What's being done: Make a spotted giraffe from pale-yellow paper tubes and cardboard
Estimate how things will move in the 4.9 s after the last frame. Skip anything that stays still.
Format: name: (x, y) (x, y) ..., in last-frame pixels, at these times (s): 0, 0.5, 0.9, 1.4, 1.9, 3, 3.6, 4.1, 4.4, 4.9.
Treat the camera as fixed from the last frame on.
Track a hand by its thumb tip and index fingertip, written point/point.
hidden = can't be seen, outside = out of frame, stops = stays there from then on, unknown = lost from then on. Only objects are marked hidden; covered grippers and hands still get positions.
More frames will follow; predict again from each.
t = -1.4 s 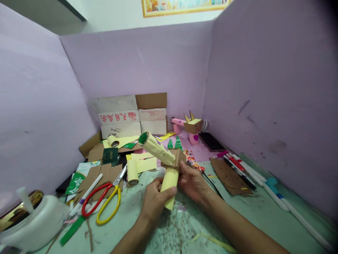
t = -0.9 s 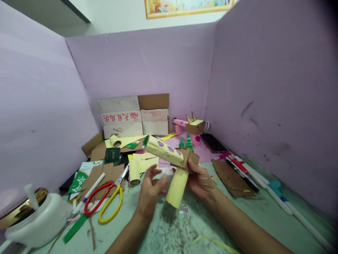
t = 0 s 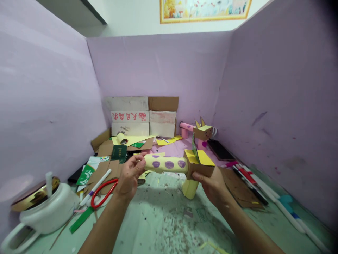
spotted paper-tube giraffe with cardboard head: (185, 166) (181, 168) (180, 168) (180, 169) (183, 166) (192, 165) (187, 175) (187, 162) (180, 167) (182, 166)
left hand: (146, 159)/(144, 159) (150, 158)/(153, 162) (150, 158)/(154, 162) (151, 158)/(154, 164) (142, 157)/(145, 161) (170, 176)/(166, 178) (173, 176)/(172, 180) (170, 198)/(171, 197) (166, 205)/(169, 205) (143, 167)/(136, 170)
right hand: (192, 173)/(194, 158) (188, 178)/(194, 155) (188, 178)/(193, 155) (188, 179)/(194, 156) (192, 176)/(192, 167) (197, 157)/(188, 158) (194, 162)/(177, 167) (198, 171)/(201, 149) (190, 175)/(194, 154) (192, 173)/(196, 153)

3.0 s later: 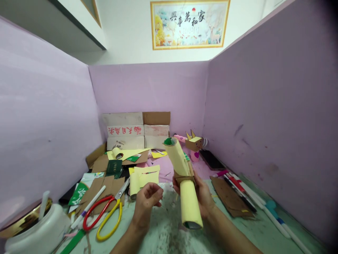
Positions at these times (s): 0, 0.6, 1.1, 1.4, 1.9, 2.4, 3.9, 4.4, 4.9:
spotted paper-tube giraffe with cardboard head: (184, 176) (179, 187) (180, 174) (176, 179) (177, 177) (179, 174) (185, 180) stops
short pale-yellow paper tube: (135, 185) (135, 185) (135, 185) (135, 185) (133, 188) (145, 188) (155, 200) (154, 204) (154, 205)
left hand: (163, 189)/(160, 192) (166, 188)/(167, 193) (164, 213)/(166, 212) (161, 221)/(164, 220) (138, 182)/(131, 185) (147, 193)/(142, 181) (162, 211)/(160, 200) (159, 220)/(160, 198) (155, 221)/(158, 203)
right hand: (189, 169)/(180, 170) (185, 173)/(170, 180) (189, 182)/(191, 161) (182, 187)/(186, 166) (184, 184)/(187, 165) (188, 180)/(190, 163) (191, 196)/(189, 180) (192, 203)/(187, 189) (198, 219)/(189, 200)

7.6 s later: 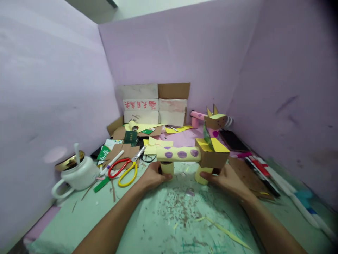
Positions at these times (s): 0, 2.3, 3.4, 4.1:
spotted paper-tube giraffe with cardboard head: (196, 154) (215, 155) (207, 155) (205, 156)
right hand: (200, 173)/(202, 168) (219, 167)/(219, 162) (210, 168)/(215, 156) (208, 167)/(212, 162)

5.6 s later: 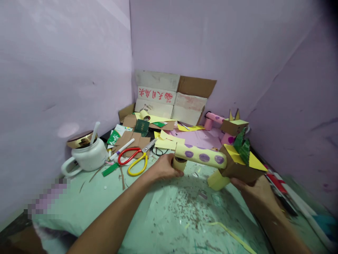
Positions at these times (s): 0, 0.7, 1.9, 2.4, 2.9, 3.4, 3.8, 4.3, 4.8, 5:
spotted paper-tube giraffe with cardboard head: (223, 161) (227, 147) (199, 150) stops
short pale-yellow paper tube: (179, 164) (180, 163) (197, 169) (185, 155) (185, 157) (188, 159) (184, 157) (185, 160) (186, 162) (187, 163)
floral-patterned hot glue gun: hidden (214, 156) (214, 156) (215, 154) (221, 152) (244, 162) (224, 171) (220, 177) stops
left hand: (181, 176)/(182, 166) (183, 173)/(183, 165) (200, 179)/(197, 169) (189, 160)/(182, 149) (187, 165)/(185, 153) (187, 166)/(186, 153) (181, 165)/(183, 151) (181, 167)/(187, 155) (182, 168)/(189, 157) (182, 169)/(189, 157)
right hand: (226, 176)/(229, 168) (238, 157)/(235, 150) (206, 176)/(202, 154) (218, 163)/(224, 162) (228, 159)/(228, 150) (250, 174)/(237, 179) (229, 185)/(216, 178) (222, 189)/(213, 183) (222, 188)/(215, 183) (223, 186)/(217, 185)

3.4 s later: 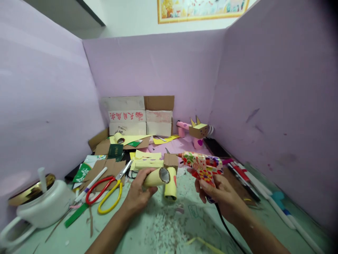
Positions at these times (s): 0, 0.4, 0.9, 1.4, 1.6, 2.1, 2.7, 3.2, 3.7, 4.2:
floral-patterned hot glue gun: (203, 166) (191, 179) (190, 186) (192, 185) (192, 185) (192, 185) (192, 184) (192, 181) (193, 179) (193, 177)
right hand: (198, 180)/(198, 185) (189, 196)/(182, 190) (186, 202)/(181, 197) (187, 200)/(184, 196) (187, 198)/(186, 196) (187, 200)/(188, 200) (188, 200)/(189, 202) (188, 197)/(192, 197) (190, 195)/(193, 196) (189, 193)/(182, 182)

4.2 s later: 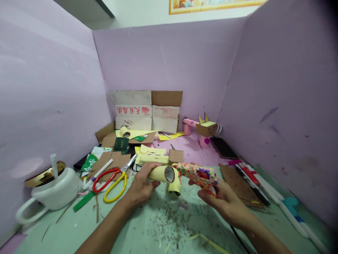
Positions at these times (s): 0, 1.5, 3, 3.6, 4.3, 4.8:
floral-patterned hot glue gun: (199, 175) (198, 180) (197, 186) (197, 187) (197, 185) (202, 177)
right hand: (196, 190)/(188, 179) (195, 194)/(194, 192) (194, 199)/(187, 194) (193, 201)/(184, 189) (192, 199)/(195, 198) (198, 192)/(200, 191)

